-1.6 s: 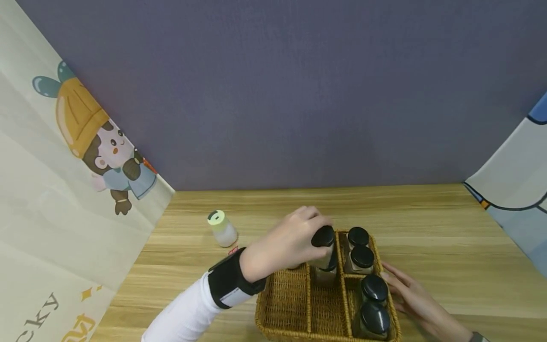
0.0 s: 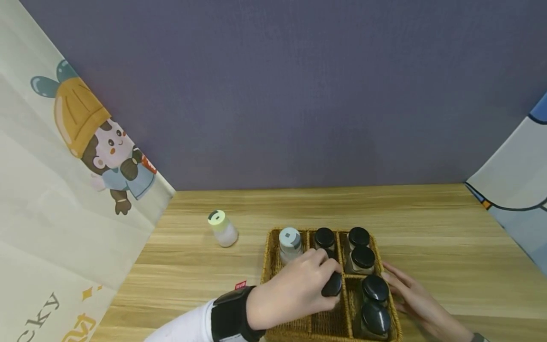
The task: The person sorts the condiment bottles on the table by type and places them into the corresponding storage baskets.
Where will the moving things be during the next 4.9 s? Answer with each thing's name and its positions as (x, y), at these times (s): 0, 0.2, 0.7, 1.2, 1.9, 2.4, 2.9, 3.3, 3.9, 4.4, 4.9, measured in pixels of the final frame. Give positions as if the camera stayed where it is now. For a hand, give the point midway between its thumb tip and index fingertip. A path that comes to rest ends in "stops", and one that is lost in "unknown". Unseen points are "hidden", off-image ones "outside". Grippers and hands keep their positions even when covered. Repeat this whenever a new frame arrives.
glass spice jar with black lid: (330, 289) (330, 290) (330, 293) (330, 294) (331, 297) (331, 299) (330, 300) stops
left hand: (342, 288) (342, 291) (342, 293) (342, 293) (342, 298) (341, 299) (342, 300) (342, 300) (342, 303) (342, 300) (329, 278)

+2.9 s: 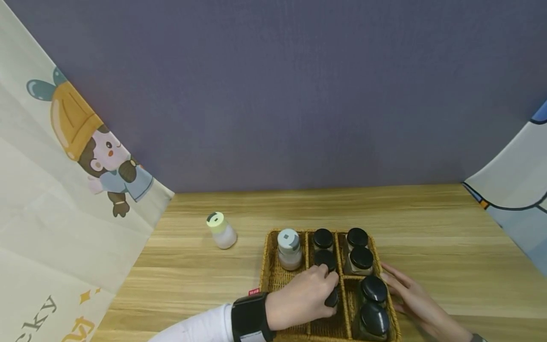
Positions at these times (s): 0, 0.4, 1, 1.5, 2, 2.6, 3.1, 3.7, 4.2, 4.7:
left hand: (341, 302) (341, 302) (341, 305) (341, 302) (328, 281) (301, 249) (266, 224) (241, 214) (228, 212) (224, 213)

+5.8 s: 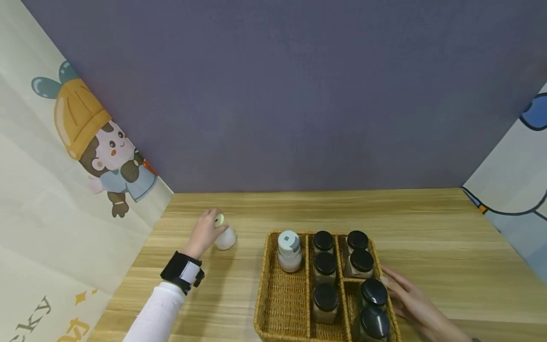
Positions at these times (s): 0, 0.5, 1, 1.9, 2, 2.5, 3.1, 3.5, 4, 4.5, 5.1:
white shaker with green lid: (223, 232) (223, 232) (225, 232) (231, 230) (232, 230) (240, 231) (252, 241) (260, 251) (270, 262) (277, 271) (286, 280)
left hand: (225, 220) (226, 220) (227, 221) (235, 217) (237, 217) (245, 220) (258, 229) (266, 241) (277, 254) (287, 264) (295, 273)

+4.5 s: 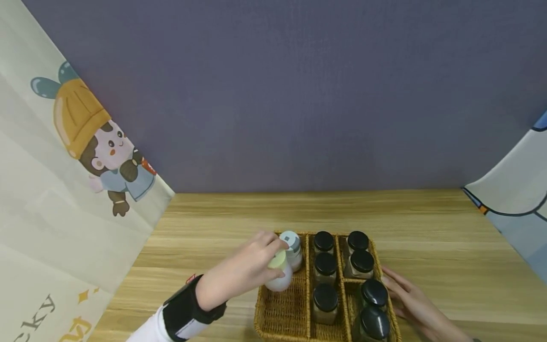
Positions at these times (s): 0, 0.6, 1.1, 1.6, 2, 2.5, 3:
white shaker with green lid: (278, 271) (286, 279) (287, 283) (288, 285) stops
left hand: (288, 264) (295, 273) (297, 277) (297, 280) stops

